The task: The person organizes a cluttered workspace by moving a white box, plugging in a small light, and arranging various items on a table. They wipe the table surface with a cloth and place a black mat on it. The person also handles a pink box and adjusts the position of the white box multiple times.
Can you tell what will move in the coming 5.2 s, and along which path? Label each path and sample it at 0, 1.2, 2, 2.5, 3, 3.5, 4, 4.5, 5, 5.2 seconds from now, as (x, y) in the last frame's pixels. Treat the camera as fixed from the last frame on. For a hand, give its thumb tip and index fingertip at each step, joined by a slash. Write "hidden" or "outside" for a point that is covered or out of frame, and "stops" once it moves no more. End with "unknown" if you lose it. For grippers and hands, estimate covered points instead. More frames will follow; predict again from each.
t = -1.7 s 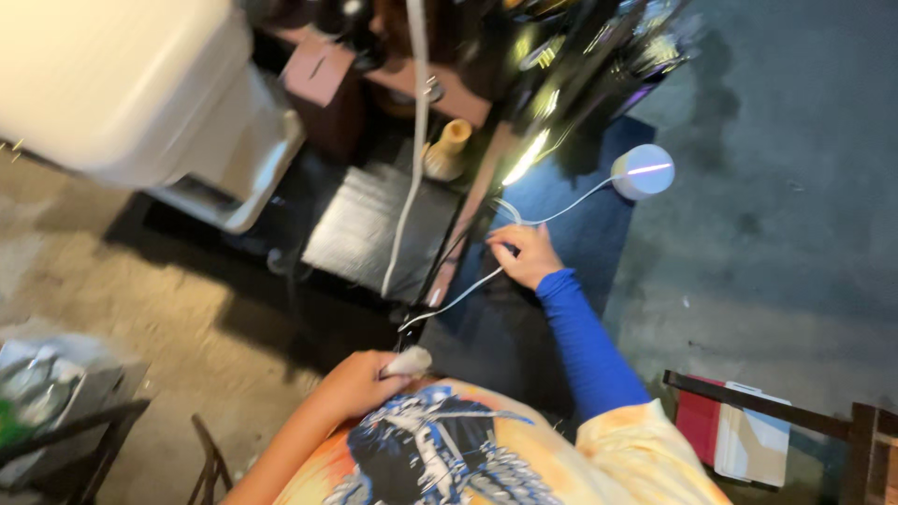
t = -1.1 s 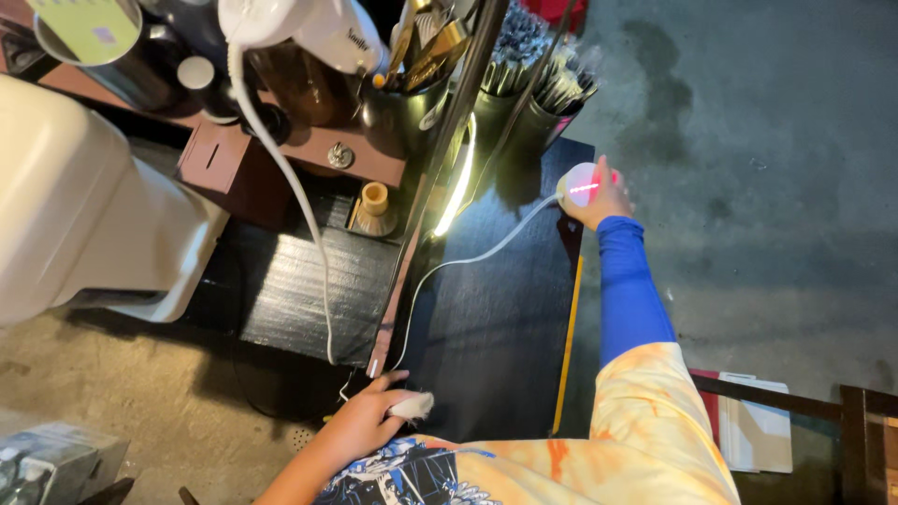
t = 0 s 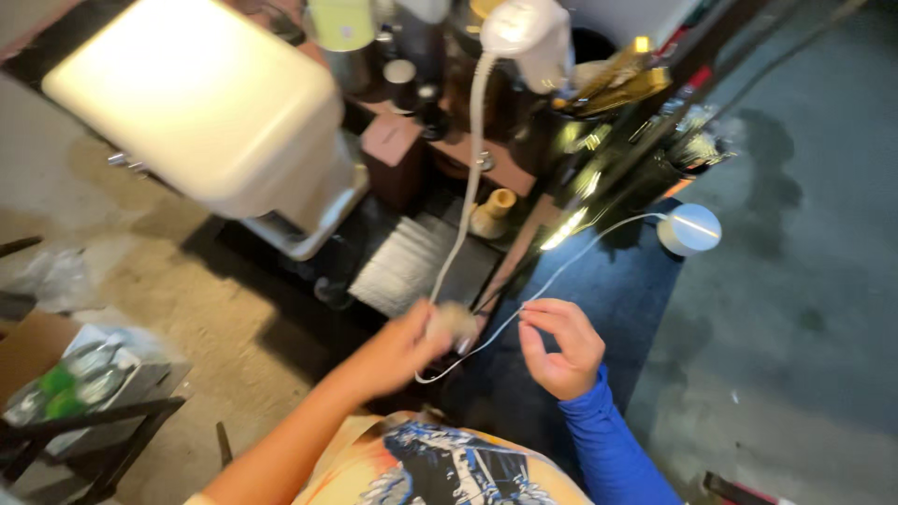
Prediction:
round white LED lamp base with cord: (689, 229) (689, 229) (690, 240) (601, 351) (612, 369) (599, 373) (587, 368) stops
pink-brown slotted box with acrylic panel: (394, 154) (394, 296) (655, 388) (624, 419) (602, 411) (566, 396) (539, 381) (541, 370) (552, 371) (552, 371)
small white-bristled brush: (449, 325) (432, 259) stops
left hand: (439, 340)/(435, 327) (377, 322)/(386, 233) (620, 424)/(646, 348) (580, 441)/(621, 378) (578, 413)/(640, 379) (585, 431)/(591, 383) (546, 399)/(567, 369) (558, 389)/(568, 350) (574, 382)/(573, 366) (576, 383)/(575, 369)
right hand: (528, 320)/(531, 314) outside (653, 246)/(708, 222) (560, 360)/(621, 336) (569, 435)/(612, 391) (550, 420)/(597, 389) (565, 395)/(614, 359) stops

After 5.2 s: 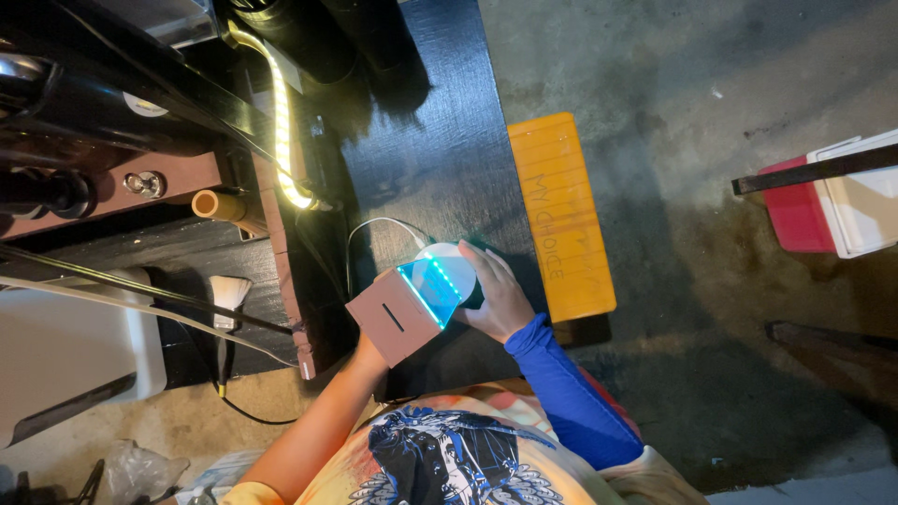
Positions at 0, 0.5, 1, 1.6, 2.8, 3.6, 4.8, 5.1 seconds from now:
round white LED lamp base with cord: (446, 274) (445, 273) (445, 275) (444, 266) (415, 237) (437, 198) (446, 80) (442, 76)
pink-brown slotted box with acrylic panel: (397, 316) (395, 315) (394, 315) (398, 306) (432, 248) (460, 196) (470, 47) (467, 41)
left hand: (437, 302)/(426, 291) (431, 296)/(419, 280) (433, 308)/(421, 285) (447, 342)/(417, 275) (463, 315)/(408, 245) (435, 382)/(398, 311) (448, 333)/(417, 288) (444, 328)/(430, 293)
right hand: (449, 309)/(463, 245) (450, 308)/(462, 244) (448, 308)/(461, 244) (457, 304)/(467, 232) (448, 273)/(507, 213) (459, 222)/(493, 186) (462, 113)/(490, 83) (461, 108)/(487, 75)

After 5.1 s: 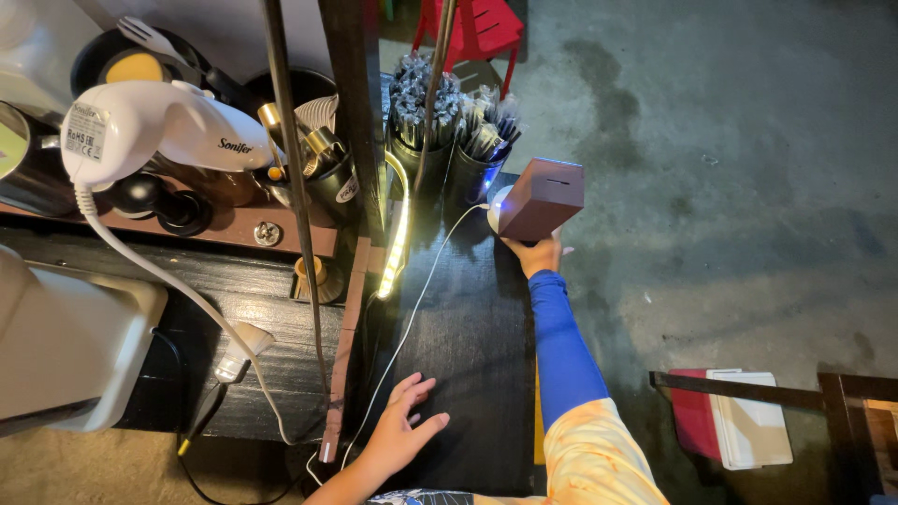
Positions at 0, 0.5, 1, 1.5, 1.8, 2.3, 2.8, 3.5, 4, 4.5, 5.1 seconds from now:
round white LED lamp base with cord: (504, 210) (506, 206) (504, 205) (485, 200) (485, 200) (485, 200) (485, 200) hidden hidden hidden hidden
pink-brown slotted box with acrylic panel: (540, 199) (543, 194) (542, 193) (523, 184) (523, 184) (523, 184) (523, 184) hidden hidden hidden hidden
left hand: (443, 420)/(433, 382) (441, 423)/(435, 390) (439, 425)/(434, 392) (407, 474)/(411, 465) (312, 483)/(322, 488) (313, 484)/(318, 458) (185, 483)/(201, 489) outside outside outside outside
right hand: (501, 235)/(526, 219) (506, 233)/(529, 219) (503, 232)/(533, 211) (461, 335)/(501, 301) (407, 357)/(414, 343) (428, 253)/(425, 256) (400, 326)/(399, 323) outside outside outside outside

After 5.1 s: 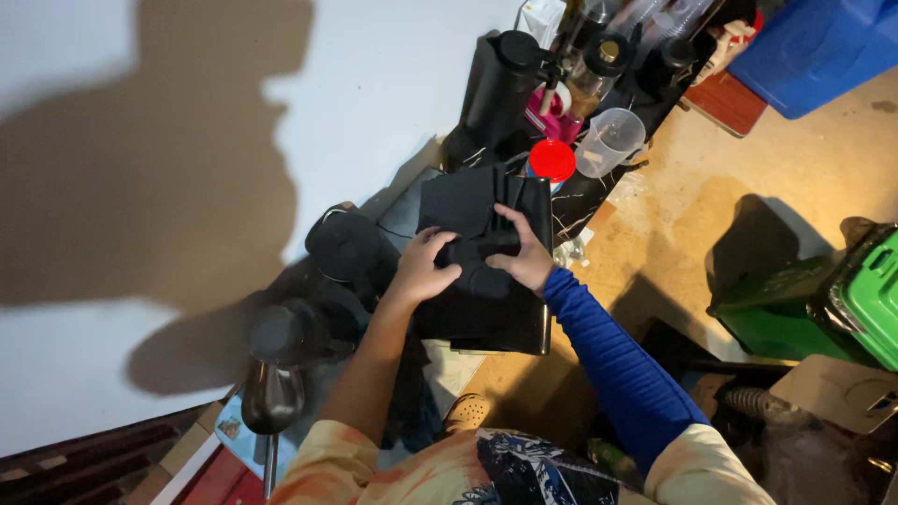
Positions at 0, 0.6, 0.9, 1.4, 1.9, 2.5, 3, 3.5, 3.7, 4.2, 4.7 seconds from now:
stack of small black mats: (466, 241) (467, 234) (530, 216) (547, 260) (397, 342) (394, 343) (406, 387) stops
dark olive-grey cloth: (406, 379) (406, 379) (406, 379) (411, 301) (344, 375) (325, 412) (394, 323) (391, 333) stops
blue microfiber cloth: (427, 418) (427, 418) (427, 418) (427, 418) (427, 418) (427, 418) (427, 418) (262, 502) (383, 480) (584, 323) (449, 246)
large glossy black mat: (505, 309) (505, 309) (505, 309) (505, 309) (505, 309) (505, 309) (505, 309) (505, 309) (505, 309) (505, 309) (486, 202)
left hand: (454, 268)/(453, 237) (407, 236)/(406, 214) (403, 286)/(400, 275) (406, 311)/(405, 295) (354, 407)/(339, 381) (322, 401)/(313, 392) (335, 370)/(316, 358) (331, 395)/(332, 387) (394, 365)/(391, 369) (421, 279)/(422, 274) (417, 305)/(420, 294)
right hand: (491, 263)/(497, 209) (484, 247)/(472, 202) (554, 275)/(544, 212) (571, 340)/(561, 278) (433, 376)/(412, 332) (440, 354)/(431, 310) (421, 332)/(406, 294) (399, 411)/(376, 357) (426, 406)/(403, 377) (592, 326)/(574, 318) (441, 298)/(417, 272)

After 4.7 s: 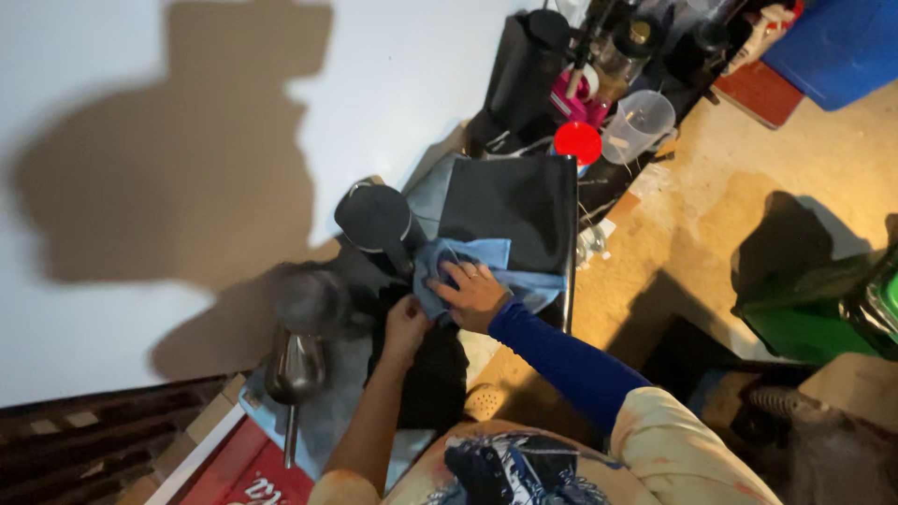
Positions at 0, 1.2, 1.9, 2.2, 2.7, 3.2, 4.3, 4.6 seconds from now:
blue microfiber cloth: (470, 278) (479, 205) (665, 410) (734, 470) outside outside (810, 461) (715, 445)
large glossy black mat: (508, 224) (395, 236) (601, 322) (542, 168) (658, 255) outside outside (792, 427)
left hand: (426, 311)/(429, 299) (399, 317)/(402, 319) (466, 183)/(456, 155) (624, 7)/outside (825, 109)/(795, 94) (873, 454)/(883, 426) outside outside
right hand: (453, 309)/(429, 282) (507, 211)/(506, 184) (688, 382)/(686, 373) (744, 433)/(739, 405) (842, 449)/(866, 413) (735, 422)/(770, 413) (717, 374)/(740, 366) (682, 383)/(684, 387)

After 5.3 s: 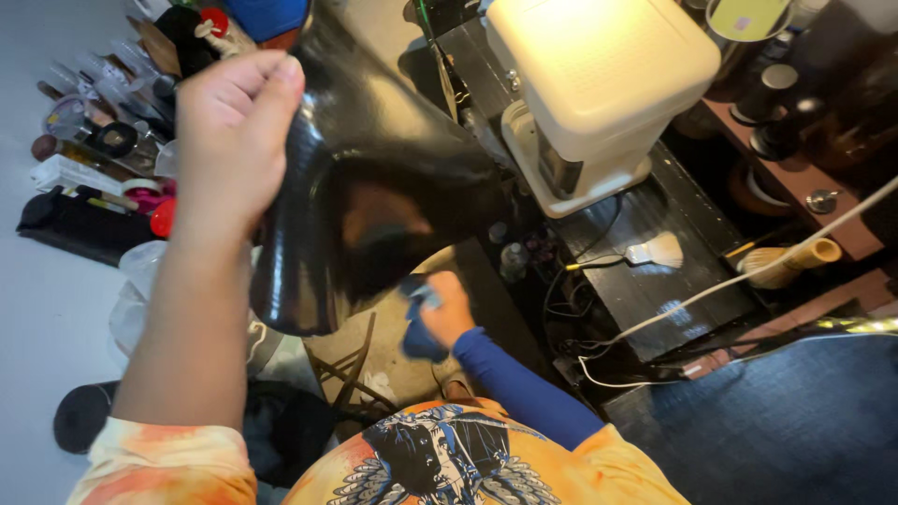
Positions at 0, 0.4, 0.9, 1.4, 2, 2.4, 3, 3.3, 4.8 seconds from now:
blue microfiber cloth: (422, 317) (463, 282) (561, 264) (538, 270) outside outside (724, 497) (772, 454) outside
large glossy black mat: (372, 182) (345, 200) (362, 173) (424, 201) (683, 461) outside (822, 494) (785, 451) hidden
left hand: (296, 67)/(315, 78) (254, 17)/(271, 45) (214, 23)/(230, 30) (430, 144)/(450, 136) outside outside (854, 395)/(865, 381) (804, 349)/(808, 335) unknown
right hand: (429, 293)/(427, 278) (492, 262)/(455, 264) (534, 268)/(540, 263) (567, 276)/(551, 258) outside outside (681, 420)/(702, 416) (776, 443)/(809, 446) (771, 482)/(829, 478)

